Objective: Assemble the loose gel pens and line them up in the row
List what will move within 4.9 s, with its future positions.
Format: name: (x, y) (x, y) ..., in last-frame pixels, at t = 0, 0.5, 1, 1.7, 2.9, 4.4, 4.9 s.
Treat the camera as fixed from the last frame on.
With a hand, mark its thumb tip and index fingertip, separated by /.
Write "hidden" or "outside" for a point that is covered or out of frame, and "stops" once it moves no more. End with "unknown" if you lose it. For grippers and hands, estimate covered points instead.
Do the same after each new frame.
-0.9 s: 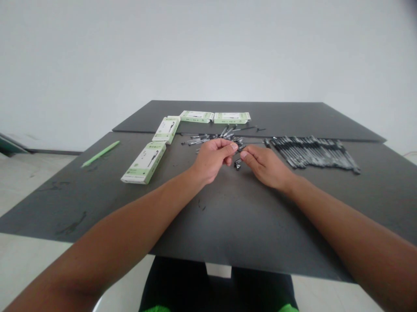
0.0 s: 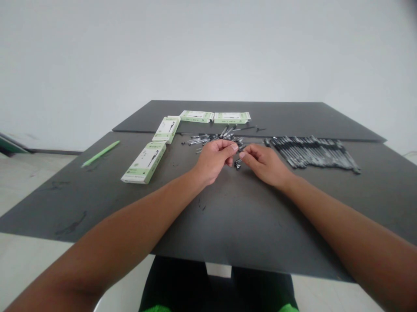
clear and black pen cap: (238, 162) (238, 162) (238, 162) hidden (234, 153) stops
left hand: (242, 146)/(237, 150) (241, 146)/(236, 149) (239, 158)/(241, 159) (244, 171)/(241, 172) (228, 152)/(234, 151) (229, 148)/(232, 144) (232, 148)/(232, 143)
right hand: (240, 154)/(248, 162) (243, 151)/(249, 160) (247, 146)/(249, 155) (247, 147)/(250, 156) (245, 151)/(247, 158) (246, 159)/(246, 165) (244, 161)/(243, 163)

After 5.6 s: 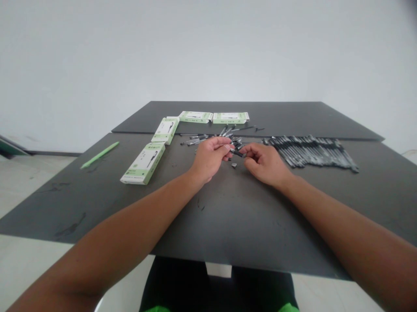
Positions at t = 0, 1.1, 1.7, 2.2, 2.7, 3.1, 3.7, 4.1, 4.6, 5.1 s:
black gel pen: (239, 153) (259, 134) (266, 145) stops
clear and black pen cap: (233, 151) (253, 127) (265, 140) stops
left hand: (231, 147)/(232, 142) (225, 142)/(224, 140) (226, 145)/(226, 141) (226, 147)/(226, 143) (221, 146)/(225, 143) (231, 153)/(231, 148) (229, 155)/(224, 159) (225, 156)/(221, 160) (215, 150)/(216, 148) (216, 150)/(213, 153)
right hand: (247, 161)/(240, 157) (264, 142)/(262, 141) (269, 154)/(269, 153) (269, 148)/(271, 149) (269, 146)/(270, 149) (249, 154)/(249, 156) (247, 158)/(247, 159) stops

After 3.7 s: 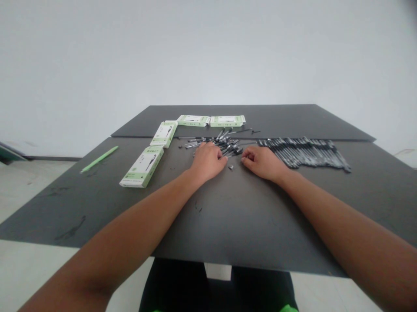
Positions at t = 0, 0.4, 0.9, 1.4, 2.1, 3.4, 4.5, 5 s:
gel pen barrel with black grip: hidden hidden (230, 157) (230, 157) (246, 146) (252, 142) stops
left hand: (226, 158)/(222, 162) (223, 158)/(219, 162) (212, 153)/(214, 151) (213, 152)/(211, 156) (236, 159)/(236, 160) (223, 162)/(223, 166) (225, 162)/(231, 160) (227, 158)/(233, 158)
right hand: (244, 160)/(244, 161) (244, 160)/(243, 161) (244, 161)/(243, 161) (244, 161)/(243, 161) (243, 143)/(243, 152) (245, 146)/(246, 150) (245, 146)/(245, 151) (241, 150)/(244, 149)

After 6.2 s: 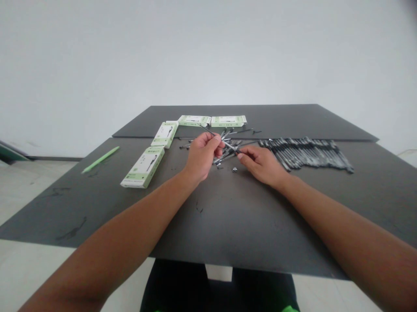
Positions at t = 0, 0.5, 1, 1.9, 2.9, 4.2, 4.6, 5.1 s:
thin ink refill: (216, 136) (216, 136) (216, 137) (217, 138) (218, 138) (229, 148) hidden hidden
left hand: (222, 136)/(220, 141) (222, 137)/(220, 142) (222, 136)/(220, 143) (222, 136)/(220, 143) (225, 139)/(221, 145) (230, 145)/(227, 145) (235, 164)/(237, 163) (237, 171)/(235, 177)
right hand: (238, 155)/(243, 163) (238, 156)/(243, 163) (238, 158)/(241, 161) (237, 158)/(240, 161) (238, 158)/(241, 162) (238, 157)/(241, 162) (242, 151)/(243, 155) (242, 152)/(243, 155)

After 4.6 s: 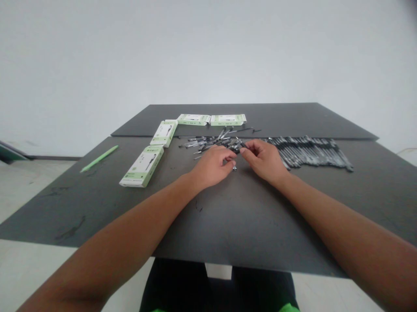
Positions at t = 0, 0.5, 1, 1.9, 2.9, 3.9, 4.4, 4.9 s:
gel pen barrel with black grip: (243, 146) (243, 147) (241, 149) (240, 151) (237, 152) stops
small silver pen tip cone: (235, 168) hidden hidden hidden (222, 141) (231, 149) stops
left hand: (234, 163)/(237, 162) (237, 170)/(235, 176) (233, 166)/(232, 170) (228, 163)/(226, 166) (222, 141)/(223, 141) (231, 148)/(231, 150) stops
right hand: (242, 149)/(243, 153) (242, 151)/(243, 154) (240, 153)/(241, 157) (238, 154)/(242, 159) (237, 157)/(241, 162) (236, 159)/(239, 163) (236, 157)/(235, 162) (236, 159)/(240, 159)

